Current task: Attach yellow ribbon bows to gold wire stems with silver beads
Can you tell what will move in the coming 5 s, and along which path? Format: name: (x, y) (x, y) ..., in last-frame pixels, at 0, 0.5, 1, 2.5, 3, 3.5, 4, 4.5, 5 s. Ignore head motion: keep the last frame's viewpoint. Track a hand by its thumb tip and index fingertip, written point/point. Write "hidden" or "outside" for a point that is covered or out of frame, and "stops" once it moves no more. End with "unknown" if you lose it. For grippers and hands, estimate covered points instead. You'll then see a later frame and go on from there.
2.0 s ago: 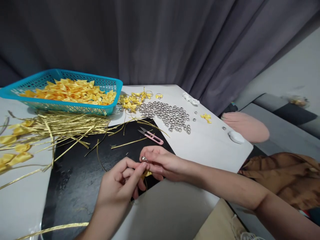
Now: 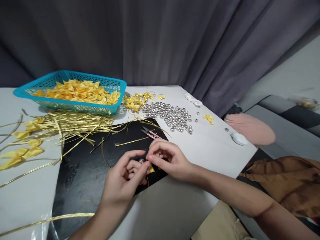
yellow ribbon bow: (151, 169) (151, 169) (135, 164) (139, 150) (140, 154) (139, 151) (137, 147) (136, 151) (137, 151)
silver bead: (142, 161) (138, 158) (139, 155) (140, 146) (139, 146) (138, 145) (134, 145) (139, 154) (142, 155)
thin gold wire stem: (147, 179) (146, 152) (150, 144) (159, 143) (150, 143) (156, 142) (159, 141) (157, 154) (153, 160)
left hand: (149, 163)/(144, 156) (145, 159)/(144, 154) (143, 159)/(144, 148) (142, 152)/(137, 146) (138, 152)/(138, 151) (138, 153)/(134, 149) (133, 152)/(133, 151) (134, 151)/(133, 148) (138, 153)/(137, 148)
right hand: (146, 158)/(148, 160) (154, 140)/(158, 145) (174, 107)/(174, 110) (185, 126)/(179, 128) (158, 126)/(156, 134) (183, 124)/(175, 129) (196, 122)/(187, 126) (196, 127)/(186, 129) (184, 149)/(175, 148)

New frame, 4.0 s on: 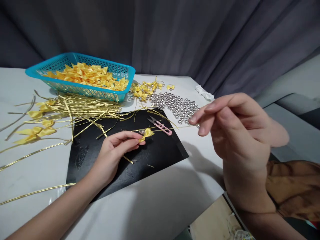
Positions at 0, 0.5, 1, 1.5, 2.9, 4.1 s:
yellow ribbon bow: (146, 135) (144, 139) (146, 139) (150, 140) (148, 141) (149, 138)
silver bead: (142, 132) (147, 142) (150, 143) (153, 143) stops
thin gold wire stem: (171, 129) (168, 142) (163, 147) (164, 151) (158, 149) hidden
left hand: (141, 139)/(142, 138) (142, 138)/(142, 136) (147, 140)/(144, 136) (144, 143)/(153, 151) (146, 144)/(146, 140) (152, 143)/(149, 141)
right hand: (220, 107)/(207, 112) (219, 113)/(207, 115) (202, 137)/(194, 133) (196, 131)/(197, 132) (156, 138)/(155, 142) (156, 139)/(153, 142)

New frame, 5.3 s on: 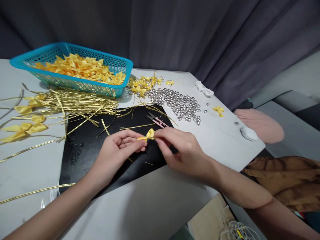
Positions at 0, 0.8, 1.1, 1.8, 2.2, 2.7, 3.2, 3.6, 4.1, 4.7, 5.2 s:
left hand: (148, 141)/(144, 140) (147, 140)/(144, 139) (148, 140)/(144, 139) (147, 143)/(146, 142) (142, 147)/(150, 144) (145, 143)/(147, 143) (148, 144)/(144, 137) (142, 143)/(143, 140) (141, 147)/(145, 143) (139, 146)/(145, 142) (138, 146)/(148, 145)
right hand: (159, 140)/(153, 142) (159, 139)/(153, 142) (159, 140)/(153, 141) (160, 147)/(154, 151) (159, 148)/(153, 154) (157, 148)/(148, 150) (155, 143)/(150, 146) (154, 142)/(148, 142) (153, 141)/(147, 142) (153, 141)/(149, 143) (156, 137)/(149, 136)

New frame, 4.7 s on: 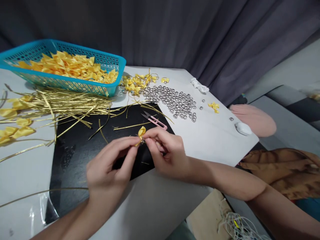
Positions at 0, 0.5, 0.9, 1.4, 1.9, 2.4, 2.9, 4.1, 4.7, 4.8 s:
yellow ribbon bow: (142, 134) (141, 137) (140, 138) (138, 141) (147, 143) (145, 143) (152, 145) (154, 153) (145, 143) (143, 139)
silver bead: (142, 141) (143, 142) (141, 146) (138, 152) (140, 151) (143, 150) hidden (152, 159) (145, 149) (144, 144)
thin gold wire stem: hidden hidden (146, 148) (147, 142) (148, 136) (149, 138) (150, 140) (167, 135) (162, 138) (156, 144)
left hand: (134, 146)/(139, 142) (132, 146)/(142, 144) (130, 148)/(139, 147) (132, 146)/(140, 145) (142, 144)/(141, 145) (140, 143)/(139, 143) (142, 152)/(146, 158) (142, 158)/(147, 165) (145, 149)/(140, 150) (144, 146)/(138, 146)
right hand: (148, 140)/(143, 143) (150, 135)/(142, 135) (151, 138)/(146, 142) (142, 141)/(143, 141) (144, 125)/(146, 131) (141, 131)/(139, 137) (149, 123)/(149, 131) (192, 86)/(192, 97) (170, 105)/(170, 115) (155, 120)/(157, 130)

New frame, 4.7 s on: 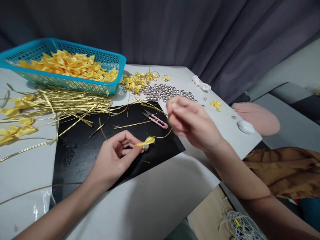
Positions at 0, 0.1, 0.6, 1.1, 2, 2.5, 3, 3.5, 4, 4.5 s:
yellow ribbon bow: (146, 142) (144, 138) (142, 134) (142, 134) (147, 141) (155, 145) (156, 142) (152, 141) (146, 137) (145, 138)
silver bead: (146, 147) (144, 143) (145, 141) (145, 138) (149, 147) (156, 147) (154, 145) (153, 146) (148, 143) (147, 143)
thin gold wire stem: (163, 137) (156, 143) hidden hidden (158, 130) (165, 129) (166, 130) (160, 130) (148, 129) (147, 130)
left hand: (146, 148)/(141, 148) (145, 145)/(138, 145) (142, 140)/(135, 142) (141, 138)/(137, 140) (148, 146)/(143, 143) (150, 151)/(153, 152) (144, 149)/(150, 148) (143, 149)/(148, 149) (144, 143)/(141, 143) (146, 143)/(140, 142)
right hand: (170, 103)/(171, 113) (155, 118)/(158, 129) (136, 145)/(146, 144) (135, 148)/(150, 140) (162, 124)/(172, 132) (167, 114)/(186, 118) (174, 112)/(194, 117) (158, 130)/(182, 123) (147, 155)/(167, 134) (148, 157)/(167, 137)

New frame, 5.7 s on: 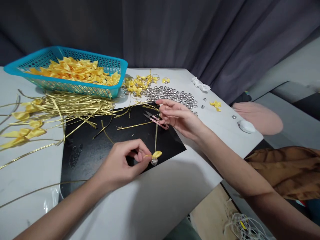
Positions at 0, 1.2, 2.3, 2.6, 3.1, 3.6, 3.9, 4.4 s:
yellow ribbon bow: (155, 155) (140, 132) (141, 132) (141, 137) (139, 135) stops
silver bead: (154, 161) hidden hidden hidden hidden hidden (137, 134) (134, 130)
thin gold wire stem: (157, 132) hidden (152, 152) (151, 154) (150, 154) (153, 154) (150, 154) (158, 151)
left hand: (151, 156)/(149, 159) (137, 135)/(135, 129) (139, 135)/(135, 138) (143, 139)/(139, 137) (139, 135)/(135, 137) (136, 133)/(133, 137) (139, 135)/(136, 136) (136, 136)/(132, 137)
right hand: (159, 113)/(155, 103) (144, 137)/(142, 134) (141, 134)/(145, 131) (142, 132)/(144, 134) (140, 142)/(144, 137) (138, 145)/(146, 141) (140, 138)/(144, 133) (140, 141)/(146, 143)

